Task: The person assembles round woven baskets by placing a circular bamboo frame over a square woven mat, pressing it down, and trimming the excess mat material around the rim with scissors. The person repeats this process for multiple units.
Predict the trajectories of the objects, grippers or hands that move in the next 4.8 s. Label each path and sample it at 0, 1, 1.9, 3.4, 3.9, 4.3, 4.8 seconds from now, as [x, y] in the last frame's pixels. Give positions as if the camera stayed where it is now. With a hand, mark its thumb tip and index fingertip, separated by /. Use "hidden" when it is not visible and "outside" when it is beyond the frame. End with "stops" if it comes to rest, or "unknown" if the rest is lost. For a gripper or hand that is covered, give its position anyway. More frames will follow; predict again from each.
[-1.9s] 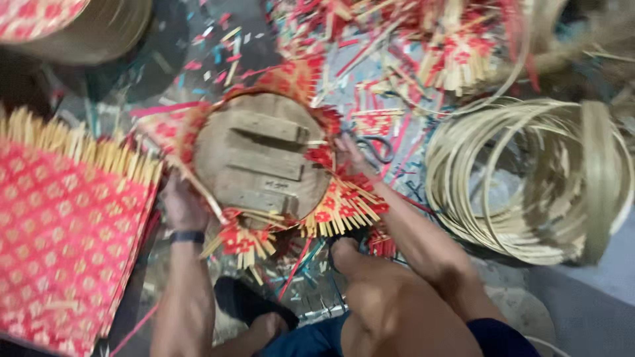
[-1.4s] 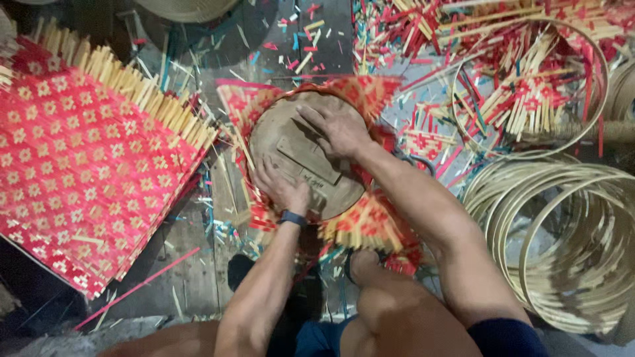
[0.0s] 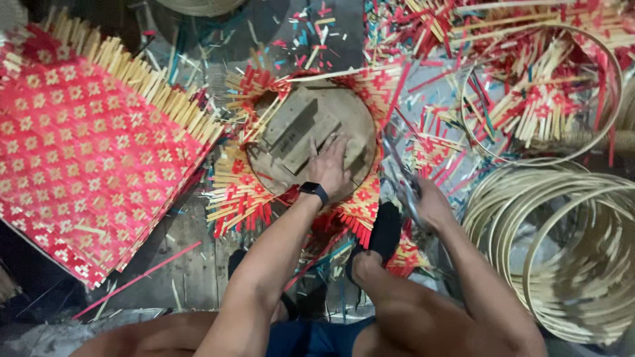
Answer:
round red woven basket: [311, 144] [324, 147] [320, 159] [317, 169] stops
round wooden mold: [311, 142] [325, 145] [320, 157] [317, 169] stops
metal scissors: [405, 180] [394, 144] [384, 128] [391, 147] [397, 146] [384, 145] [398, 148]
left hand: [346, 173]/[346, 138] [341, 183]/[353, 151] [321, 194]/[350, 179] [367, 172]/[317, 140] [371, 192]/[330, 144] [364, 207]/[335, 144] [347, 217]/[342, 158]
right hand: [398, 196]/[410, 186] [398, 155]/[414, 145] [392, 138]/[403, 134] [401, 153]/[406, 145] [406, 151]/[412, 140] [398, 148]/[402, 138] [397, 154]/[405, 138]

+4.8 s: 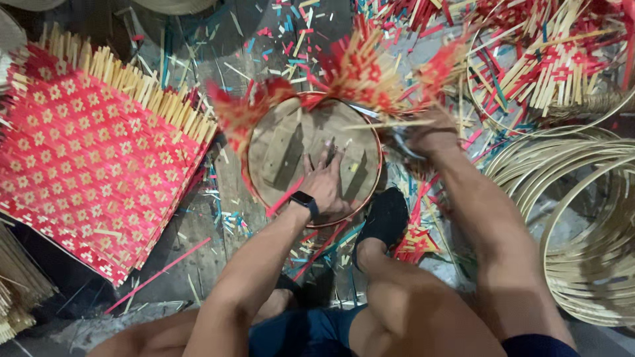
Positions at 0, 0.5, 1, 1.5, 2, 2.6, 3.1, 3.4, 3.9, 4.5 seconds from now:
metal scissors: [397, 131] [393, 120] [409, 143] [408, 141] [406, 152] [385, 124] [375, 120] [391, 120] [386, 120] [360, 111]
red and yellow woven offcut: [407, 84] [429, 80] [434, 101] [444, 117] [455, 134] [445, 140] [446, 146] [454, 149] [456, 148] [450, 139]
left hand: [349, 208]/[337, 149] [331, 213]/[343, 161] [321, 209]/[350, 177] [317, 207]/[342, 192] [331, 167]/[294, 146] [353, 141]/[289, 132] [359, 157]/[298, 125] [361, 170]/[307, 123] [351, 189]/[320, 128] [344, 203]/[333, 137]
right hand: [397, 136]/[404, 119] [404, 135]/[413, 125] [413, 133]/[422, 115] [413, 130]/[421, 116] [398, 137]/[405, 122] [392, 137]/[399, 122] [392, 130]/[400, 115] [409, 138]/[416, 122] [404, 125]/[405, 116] [378, 126]/[387, 102]

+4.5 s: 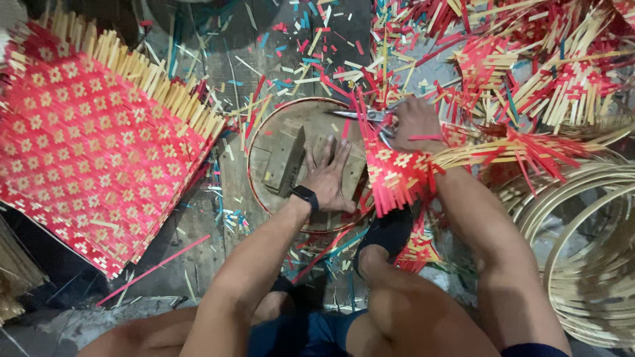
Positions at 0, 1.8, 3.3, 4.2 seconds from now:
round red woven basket: [314, 165] [325, 163] [320, 165] [327, 139]
round wooden mold: [314, 165] [325, 163] [320, 165] [327, 141]
metal scissors: [375, 117] hidden [425, 144] [425, 144]
red and yellow woven offcut: [466, 156] hidden [505, 92] [505, 92]
left hand: [352, 210]/[346, 143] [363, 195]/[360, 153] [275, 126]/[266, 127] [277, 191]/[276, 193]

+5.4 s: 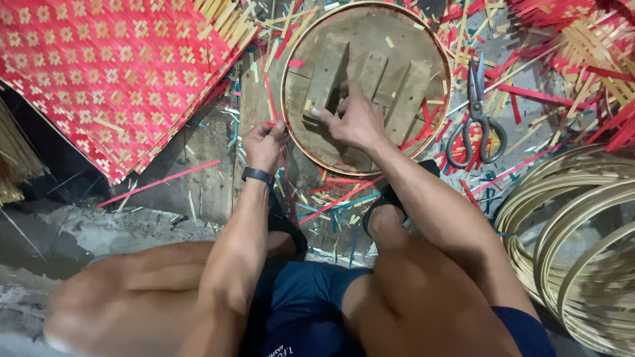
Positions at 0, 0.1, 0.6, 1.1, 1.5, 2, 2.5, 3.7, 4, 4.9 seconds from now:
round red woven basket: [366, 88] [367, 86] [368, 89] [360, 88] [402, 24] [277, 5] [359, 75] [392, 75] [396, 82] outside
round wooden mold: [366, 89] [367, 87] [368, 90] [361, 89] [403, 54] [400, 123] hidden [347, 62] stops
left hand: [280, 123]/[280, 123] [283, 122]/[281, 121] [289, 125]/[286, 124] [275, 109]/[288, 105] [318, 72]/[311, 42] outside [266, 12]/[279, 31] [385, 181]/[386, 174] [381, 184]/[382, 177] [318, 18]/[337, 1]
right hand: [315, 118]/[346, 91] [309, 121]/[342, 92] [302, 97]/[349, 69] [318, 91]/[352, 63] [399, 93]/[406, 73] [451, 155]/[430, 134] [447, 121]/[458, 122] [436, 165]/[438, 161] [435, 179]/[435, 177] [416, 172]/[420, 170]

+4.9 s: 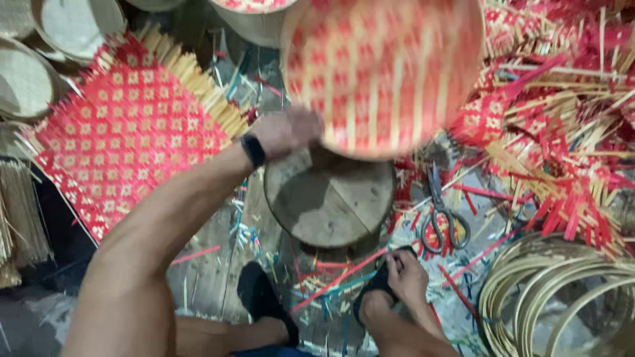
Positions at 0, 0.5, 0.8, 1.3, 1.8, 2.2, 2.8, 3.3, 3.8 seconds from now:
round red woven basket: [382, 64] outside outside hidden hidden hidden hidden hidden hidden
square red woven mat: [134, 134] [134, 134] [134, 134] [134, 134] [111, 151] [110, 153] [108, 130] [339, 154] [353, 146]
left hand: [302, 141]/[315, 132] outside [263, 2]/outside [224, 154]/[205, 111] [188, 193]/[167, 172] [187, 191]/[178, 186] [176, 192]/[171, 165] [316, 219]/[304, 200] [305, 183]/[281, 161]
right hand: [388, 257]/[391, 255] [392, 253]/[393, 249] [393, 253]/[394, 249] [382, 240]/[378, 236] [375, 220]/[370, 226] [378, 231]/[373, 229] [403, 215]/[388, 211] [423, 212]/[424, 206] [383, 198]/[420, 175]

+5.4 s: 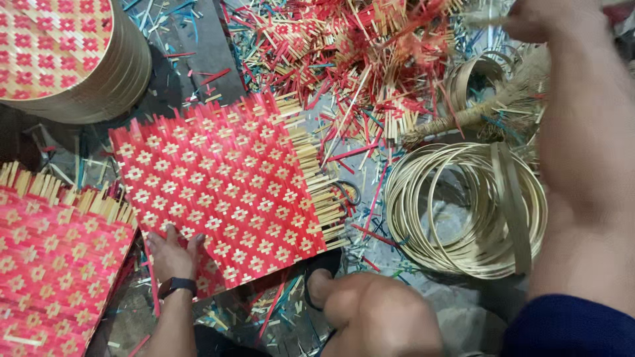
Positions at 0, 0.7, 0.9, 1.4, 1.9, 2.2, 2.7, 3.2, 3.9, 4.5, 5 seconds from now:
square red woven mat: [226, 193] [200, 226] stops
thin bamboo hoop: hidden [266, 142] [273, 280] [304, 339] [178, 194] [227, 233] [212, 217] [194, 198] [205, 190] [214, 193] [211, 198]
left hand: [202, 238]/[168, 226] [174, 208]/[199, 180] [166, 262]/[202, 236] [150, 259]/[201, 296] [29, 268]/[66, 264] [69, 239]/[103, 254] [81, 258]/[104, 263] [85, 252]/[100, 231] [134, 218]/[124, 216] [149, 230]/[145, 228] [148, 234]/[142, 232]

